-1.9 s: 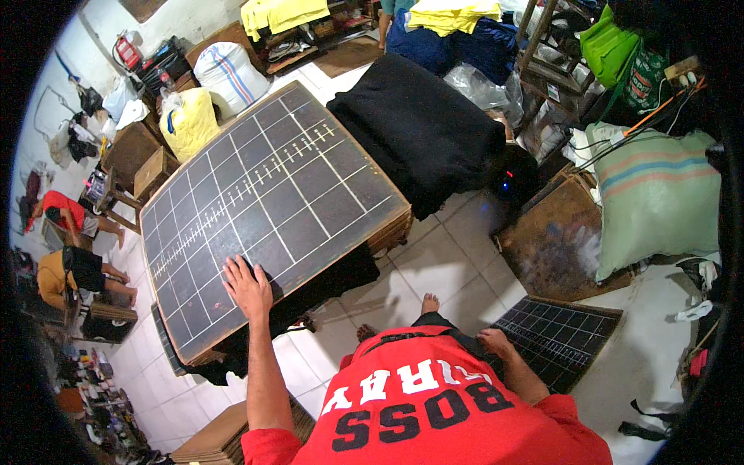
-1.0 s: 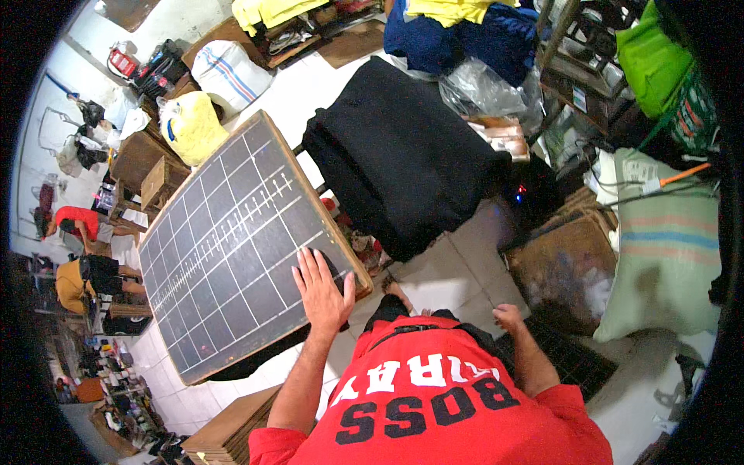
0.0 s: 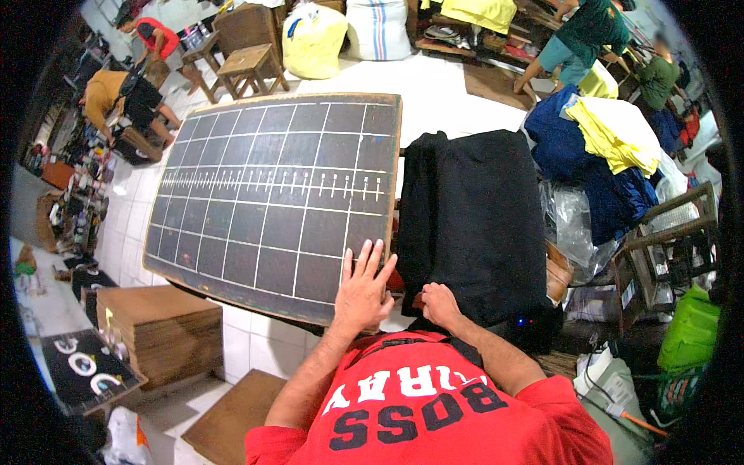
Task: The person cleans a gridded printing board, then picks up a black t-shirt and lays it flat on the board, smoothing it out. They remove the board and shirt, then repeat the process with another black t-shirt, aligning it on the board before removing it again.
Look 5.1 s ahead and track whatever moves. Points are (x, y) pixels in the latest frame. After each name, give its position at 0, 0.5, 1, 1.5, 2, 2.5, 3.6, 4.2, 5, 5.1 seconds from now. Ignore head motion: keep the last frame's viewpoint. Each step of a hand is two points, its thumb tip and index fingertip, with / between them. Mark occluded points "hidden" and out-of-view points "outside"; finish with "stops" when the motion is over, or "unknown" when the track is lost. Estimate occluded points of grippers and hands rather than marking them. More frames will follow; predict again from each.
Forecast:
black t-shirt panel: (474, 223) (474, 221) (472, 221) (472, 222) (470, 219) (477, 223) (489, 219) (300, 406) (196, 327) (191, 317)
left hand: (388, 296)/(395, 255) (443, 300)/(423, 272) (450, 302)/(444, 290) (426, 318)/(422, 314) (437, 307)/(426, 310) (446, 315)/(439, 283) (403, 292)/(410, 263) (174, 450)/(168, 441) (115, 388)/(109, 375) (109, 373)/(105, 359)
right hand: (420, 303)/(419, 302) (448, 289)/(446, 289) (455, 284)/(454, 284) (449, 292)/(448, 285) (442, 323)/(440, 312) (498, 269)/(496, 259) (634, 271)/(648, 252) (484, 344)/(498, 329) (219, 204)/(232, 195) (214, 197)/(229, 189)

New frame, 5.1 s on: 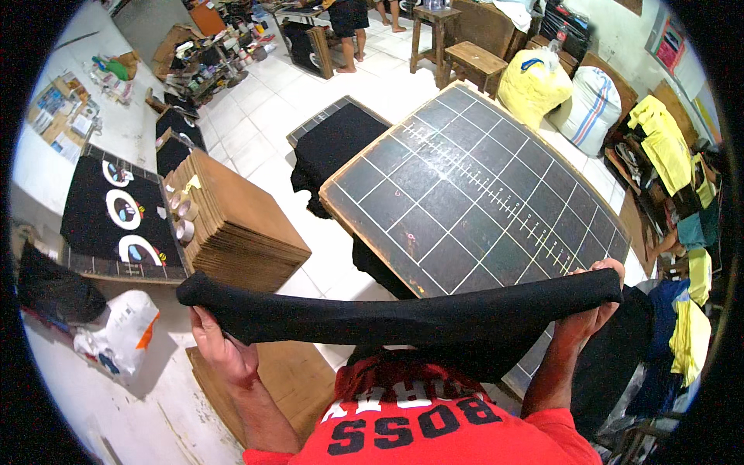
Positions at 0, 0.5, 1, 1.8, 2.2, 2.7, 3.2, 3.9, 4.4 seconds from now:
black t-shirt panel: (407, 322) (349, 263) (357, 274) (486, 257) (484, 256) (489, 261) (482, 257) (476, 256) (482, 266)
left hand: (199, 310)/(200, 283) (227, 210)/(218, 191) (220, 134)/(242, 112) (354, 187)/(351, 188) (401, 208)/(391, 195) (380, 171)/(381, 177) (394, 196)/(389, 182) (377, 167)/(373, 179) (373, 166)/(369, 172)
right hand: (593, 273)/(596, 272) (579, 316)/(586, 325) (620, 433)/(622, 421) (516, 346)/(520, 361) (542, 353)/(545, 351) (549, 345)/(548, 348) (551, 343)/(553, 343) (560, 355)/(553, 358) (555, 353)/(545, 356)

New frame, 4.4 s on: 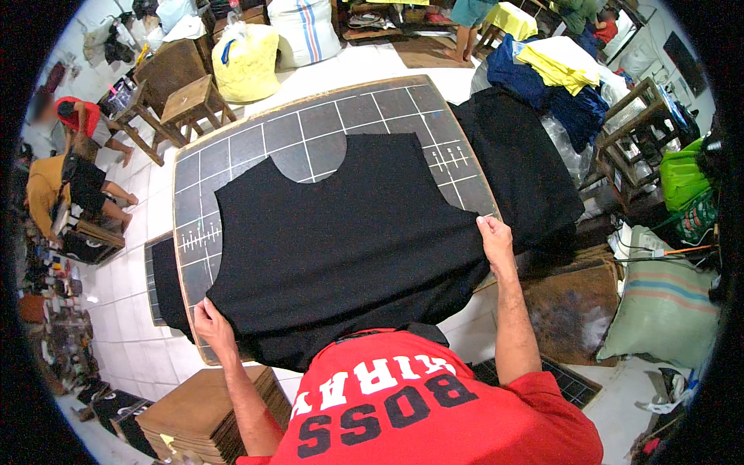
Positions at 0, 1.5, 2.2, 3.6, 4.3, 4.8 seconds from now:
black t-shirt panel: (346, 253) (265, 398) (320, 271) (313, 275) (317, 293) (318, 282)
left hand: (203, 299)/(208, 303) (88, 360)/(96, 355) (222, 231)/(205, 213) (187, 307)/(199, 311) (218, 343)/(217, 348) (205, 300)/(206, 305)
right hand: (478, 217)/(474, 225) (651, 208)/(638, 185) (435, 202)/(434, 206) (436, 192)/(437, 194) (468, 208)/(466, 218) (458, 210)/(455, 219)

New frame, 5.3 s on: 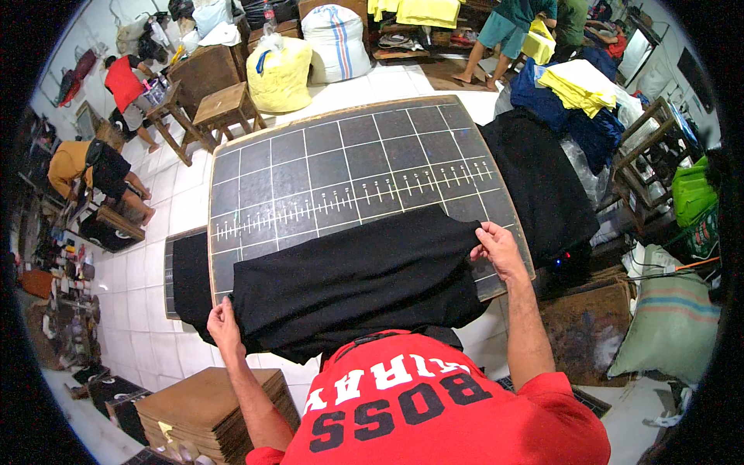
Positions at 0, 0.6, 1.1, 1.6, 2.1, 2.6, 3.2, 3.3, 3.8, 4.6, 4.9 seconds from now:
black t-shirt panel: (355, 281) (349, 287) (327, 170) (334, 70) (322, 76) (338, 142) (341, 166) (342, 167) (343, 178) (341, 196) (342, 197)
left hand: (224, 300)/(229, 305) (183, 292)/(201, 301) (79, 151)/(93, 159) (148, 55)/(158, 53) (200, 118)/(211, 120) (223, 179)/(233, 183) (225, 232)/(237, 235) (227, 238)/(238, 240) (234, 261)/(245, 268) (236, 281)/(246, 289) (237, 286)/(248, 293)
right hand: (476, 229)/(472, 232) (500, 205)/(495, 212) (575, 31)/(558, 27) outside (452, 55)/(445, 57) (458, 126)/(457, 134) (481, 176)/(479, 183) (483, 181)/(482, 189) (497, 203)/(499, 212) (502, 227)/(504, 231) (503, 231)/(507, 237)

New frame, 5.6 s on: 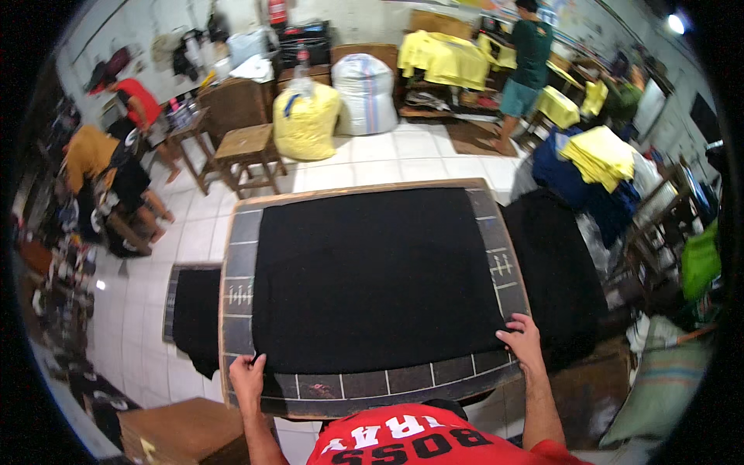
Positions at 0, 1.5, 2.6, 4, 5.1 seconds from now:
left hand: (263, 357)/(254, 363) (247, 362)/(233, 356) (384, 377)/(376, 356) (409, 381)/(410, 377) (338, 270)/(335, 261)
right hand: (498, 334)/(514, 316) (500, 345)/(502, 341) (457, 373)/(458, 349) (447, 375)/(447, 372) (460, 214)/(467, 195)

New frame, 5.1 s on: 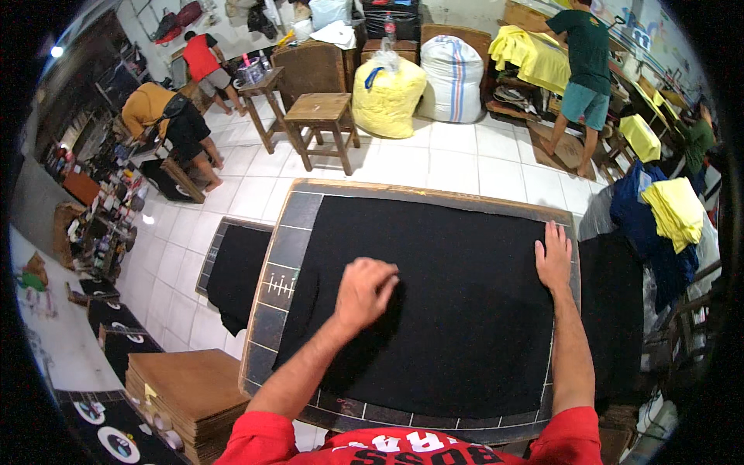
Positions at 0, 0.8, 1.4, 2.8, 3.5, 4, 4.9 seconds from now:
left hand: (396, 284)/(395, 273) (377, 346)/(374, 317) (334, 378)/(333, 375) (333, 381)/(331, 379) (331, 383)/(329, 381) (382, 353)/(379, 342) (366, 227)/(363, 199)
right hand: (538, 244)/(549, 224) (496, 346)/(506, 327) (497, 411)/(496, 405) (499, 416)/(499, 411) (495, 417)/(497, 413) (522, 279)/(525, 256) (518, 242)/(530, 219)

